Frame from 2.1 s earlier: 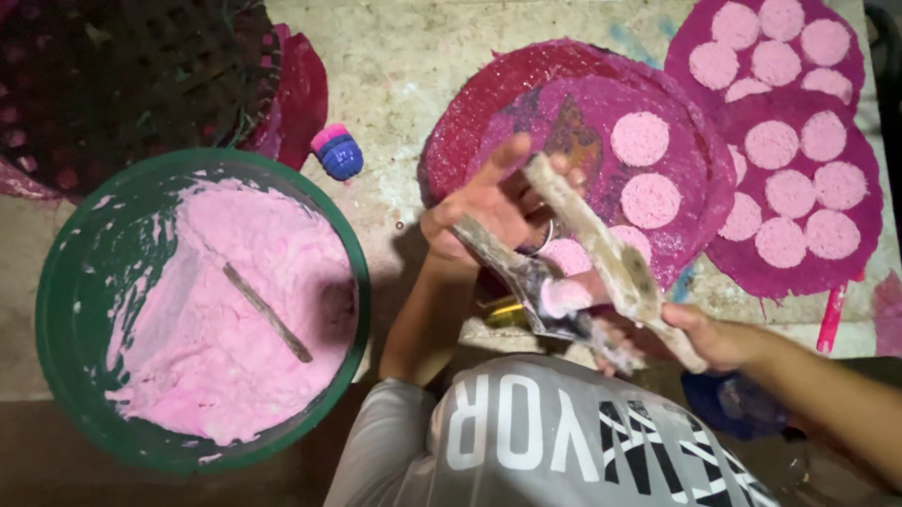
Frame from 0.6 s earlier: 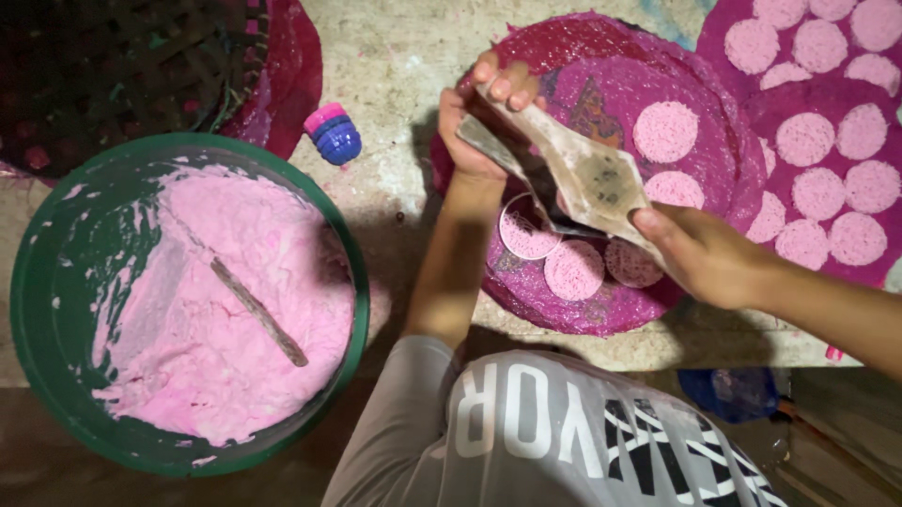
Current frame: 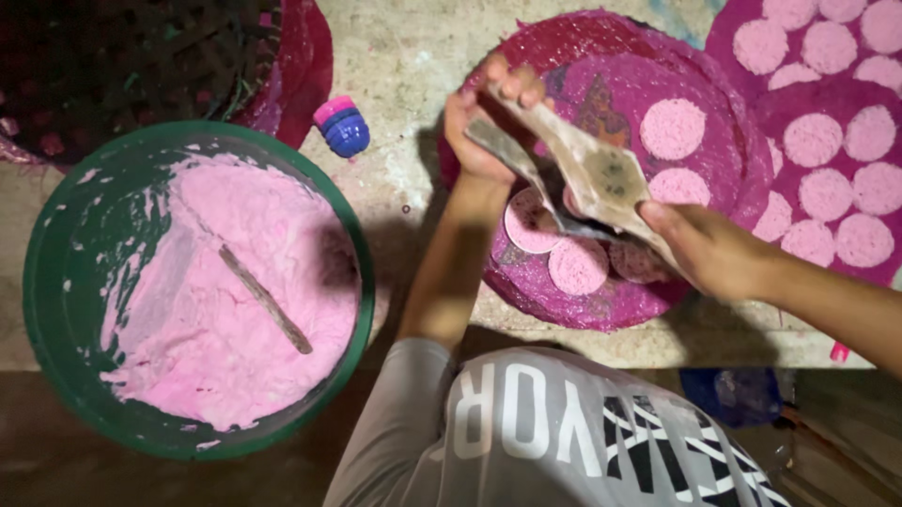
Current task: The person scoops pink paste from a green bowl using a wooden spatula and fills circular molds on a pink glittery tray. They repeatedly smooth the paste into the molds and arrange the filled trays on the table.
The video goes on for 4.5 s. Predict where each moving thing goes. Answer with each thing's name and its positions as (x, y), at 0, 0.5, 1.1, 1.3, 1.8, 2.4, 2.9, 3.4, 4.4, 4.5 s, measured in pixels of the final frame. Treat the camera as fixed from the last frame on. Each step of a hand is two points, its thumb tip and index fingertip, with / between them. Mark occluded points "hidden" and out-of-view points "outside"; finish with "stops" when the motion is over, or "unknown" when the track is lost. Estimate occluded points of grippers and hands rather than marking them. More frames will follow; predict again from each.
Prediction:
wooden hand press with brass cylinder: (592, 186) (579, 195) (826, 265) (883, 293) (845, 300) (625, 188) (637, 184) (614, 194) (683, 197) (780, 215)
white ring mold: (536, 221) (536, 221) (540, 221) (573, 189) (602, 196) (582, 203) stops
left hand: (467, 94)/(488, 81) (450, 80)/(494, 68) (546, 272)/(550, 173) (576, 245)/(591, 137) (639, 227)/(644, 143) (481, 81)/(512, 106) (511, 88)/(527, 108) (502, 84)/(523, 106) (585, 155)/(591, 135) (609, 232)/(586, 168)
right hand: (643, 207)/(632, 241) (630, 214)/(601, 234) (867, 354)/(775, 305) outside/(819, 327) (888, 401)/(818, 316) (672, 201)/(694, 268) (677, 198)/(705, 251) (659, 206)/(679, 263) (740, 249)/(696, 259) (818, 288)/(725, 272)

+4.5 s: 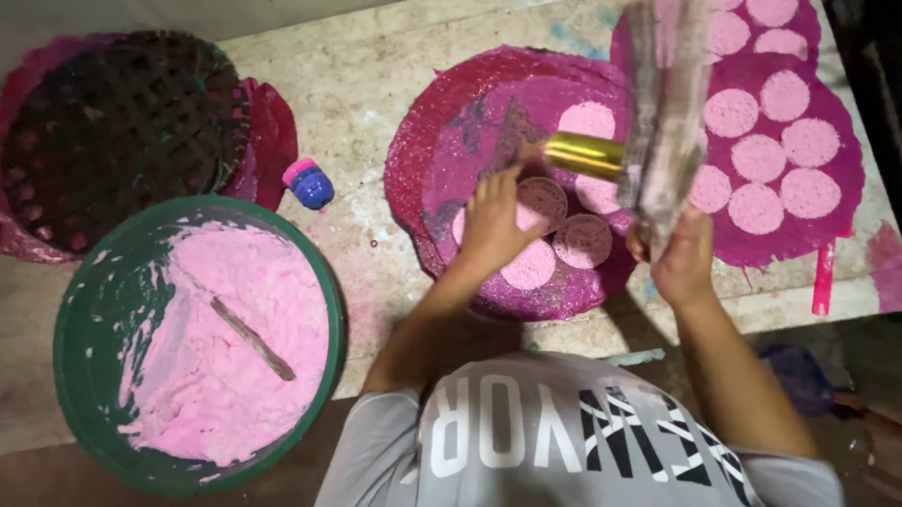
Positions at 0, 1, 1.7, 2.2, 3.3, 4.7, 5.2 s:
wooden hand press with brass cylinder: (654, 169) (842, 276) (521, 499) outside (51, 461) (37, 468) (90, 457)
white ring mold: (540, 206) (532, 142) (508, 165) stops
wooden spatula: (251, 337) (251, 337) (251, 337) (251, 337) (219, 226) (144, 356) (170, 422)
left hand: (543, 223)/(511, 172) (546, 136)/(514, 103) (514, 495)/(525, 461) outside (98, 449)/(109, 447) (78, 450)/(29, 439) (118, 448)/(78, 426)
right hand: (694, 220)/(636, 231) (859, 330)/(795, 306) outside/(576, 443) outside (216, 257)/(199, 242) (96, 428)/(86, 402) outside/(86, 498)

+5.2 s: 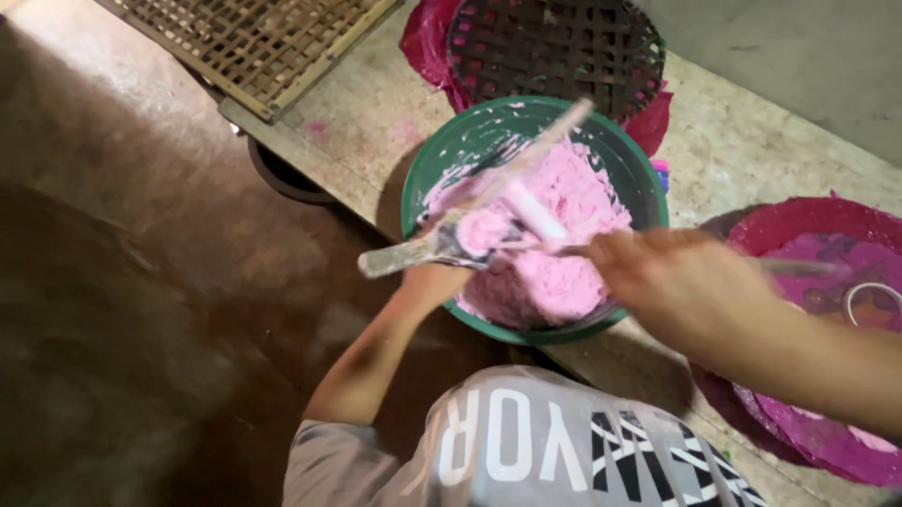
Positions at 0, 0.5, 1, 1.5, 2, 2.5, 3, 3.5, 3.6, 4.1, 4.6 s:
wooden hand press with brass cylinder: (472, 225) (464, 215) (489, 238) (484, 234) (478, 201) (432, 179) (461, 169) (405, 137) (482, 176) (799, 421) outside
wooden spatula: (585, 251) (583, 247) (601, 243) (593, 256) (581, 219) (517, 188) (537, 214) (540, 220) (534, 226) (506, 251) (506, 251)
left hand: (494, 237)/(487, 202) (482, 227)/(476, 193) (499, 255)/(494, 223) (498, 230)/(486, 183) (496, 220)/(479, 165) (456, 199)/(427, 153) (471, 187)/(440, 133) (436, 175)/(435, 171) (482, 231)/(490, 213) (724, 422)/(761, 386) outside/(811, 493)
right hand: (626, 283)/(593, 246) (651, 285)/(621, 245) (571, 267)/(560, 250) (561, 267)/(559, 251) (563, 232)/(551, 211) (568, 230)/(531, 177) (557, 237)/(544, 205) (562, 247)/(554, 193) (584, 218)/(606, 150) outside outside

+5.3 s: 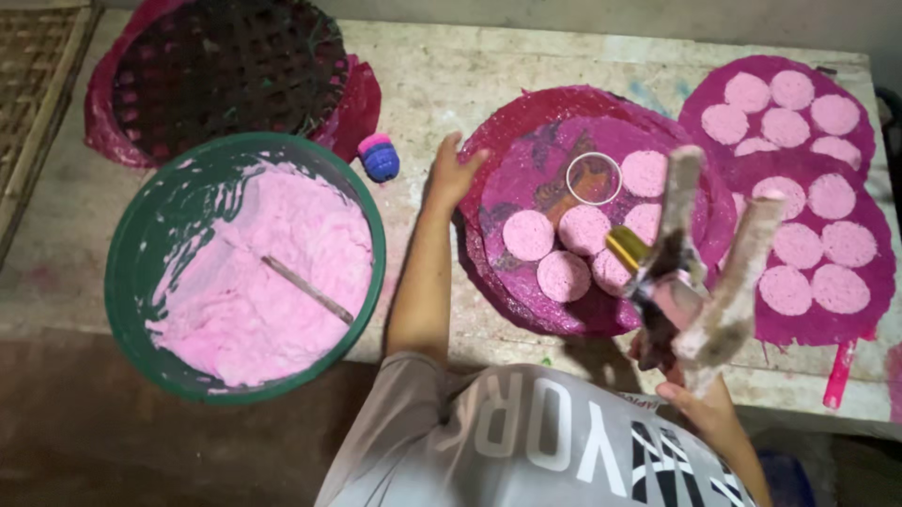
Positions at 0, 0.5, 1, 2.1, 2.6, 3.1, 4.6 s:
wooden hand press with brass cylinder: (679, 303) (685, 281) (595, 249) (538, 161) (556, 161) (556, 173) (784, 266)
white ring mold: (593, 179) (593, 179) (593, 179) (593, 179) (593, 179) (593, 179) (583, 223)
pink glittery round tray: (592, 208) (558, 226) (563, 211) stops
left hand: (487, 148)/(459, 125) (451, 254)/(440, 235) (470, 181)/(472, 145) (443, 107)/(456, 100) (474, 103)/(485, 97) (476, 105)/(487, 103) (572, 264)/(583, 192)
right hand: (659, 388)/(653, 336) (663, 354)/(666, 311) (646, 300)/(596, 299) (574, 160)/(595, 232) (590, 162)/(613, 214) (586, 175)/(604, 241) (806, 323)/(734, 293)

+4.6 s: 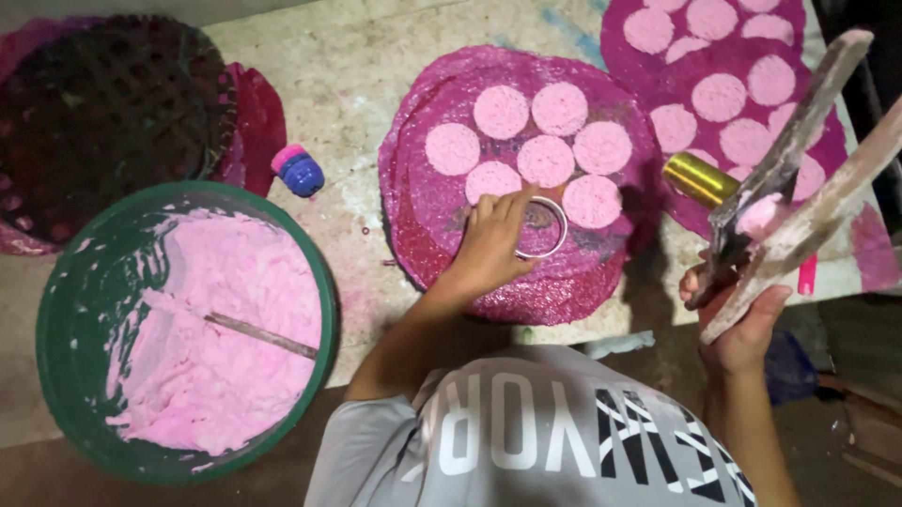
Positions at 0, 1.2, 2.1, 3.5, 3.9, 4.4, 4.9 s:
wooden hand press with brass cylinder: (764, 225) (547, 221) (549, 196) (726, 258) (712, 257) (699, 262) (530, 402)
white ring mold: (537, 227) (532, 243) (532, 243) (527, 243) (475, 246) (490, 256) (469, 280)
left hand: (537, 261)/(530, 182) (430, 164)/(453, 177) (424, 134)/(458, 150) (533, 282)/(509, 201) (483, 278)/(456, 200) (482, 290)/(458, 213) (542, 439)/(551, 375)
right hand: (796, 293)/(714, 259) (591, 212)/(626, 263) (594, 198)/(624, 230) (751, 297)/(688, 301) (745, 298)/(681, 297) (726, 307)/(667, 309) (598, 433)/(609, 379)

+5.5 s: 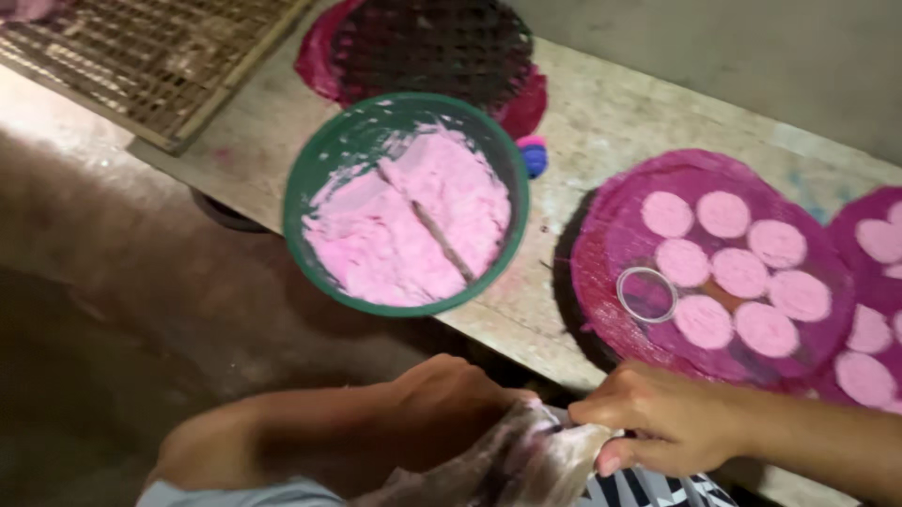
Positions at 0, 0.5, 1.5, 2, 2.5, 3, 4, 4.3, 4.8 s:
wooden hand press with brass cylinder: (543, 451) (352, 256) (312, 196) (269, 171) (357, 185) (352, 193) (320, 188) (366, 211) (356, 201)
wooden spatula: (440, 238) (441, 220) (443, 184) (436, 206) (474, 161) (459, 192) (449, 176) (443, 211) (443, 222)
left hand: (493, 432)/(508, 421) (322, 280)/(370, 271) (338, 207)/(326, 187) (295, 180)/(275, 152) (369, 193)/(361, 148) (358, 204)/(353, 156) (338, 199)/(338, 182) (374, 226)/(375, 193) (369, 206)/(357, 152)
right hand: (602, 468)/(610, 446) (465, 177)/(454, 168) (436, 188)/(433, 185) (424, 206)/(409, 194) (440, 171)/(421, 166) (425, 200)/(417, 187) (458, 178)/(441, 169) (381, 218)/(379, 206) (378, 213)/(375, 199)

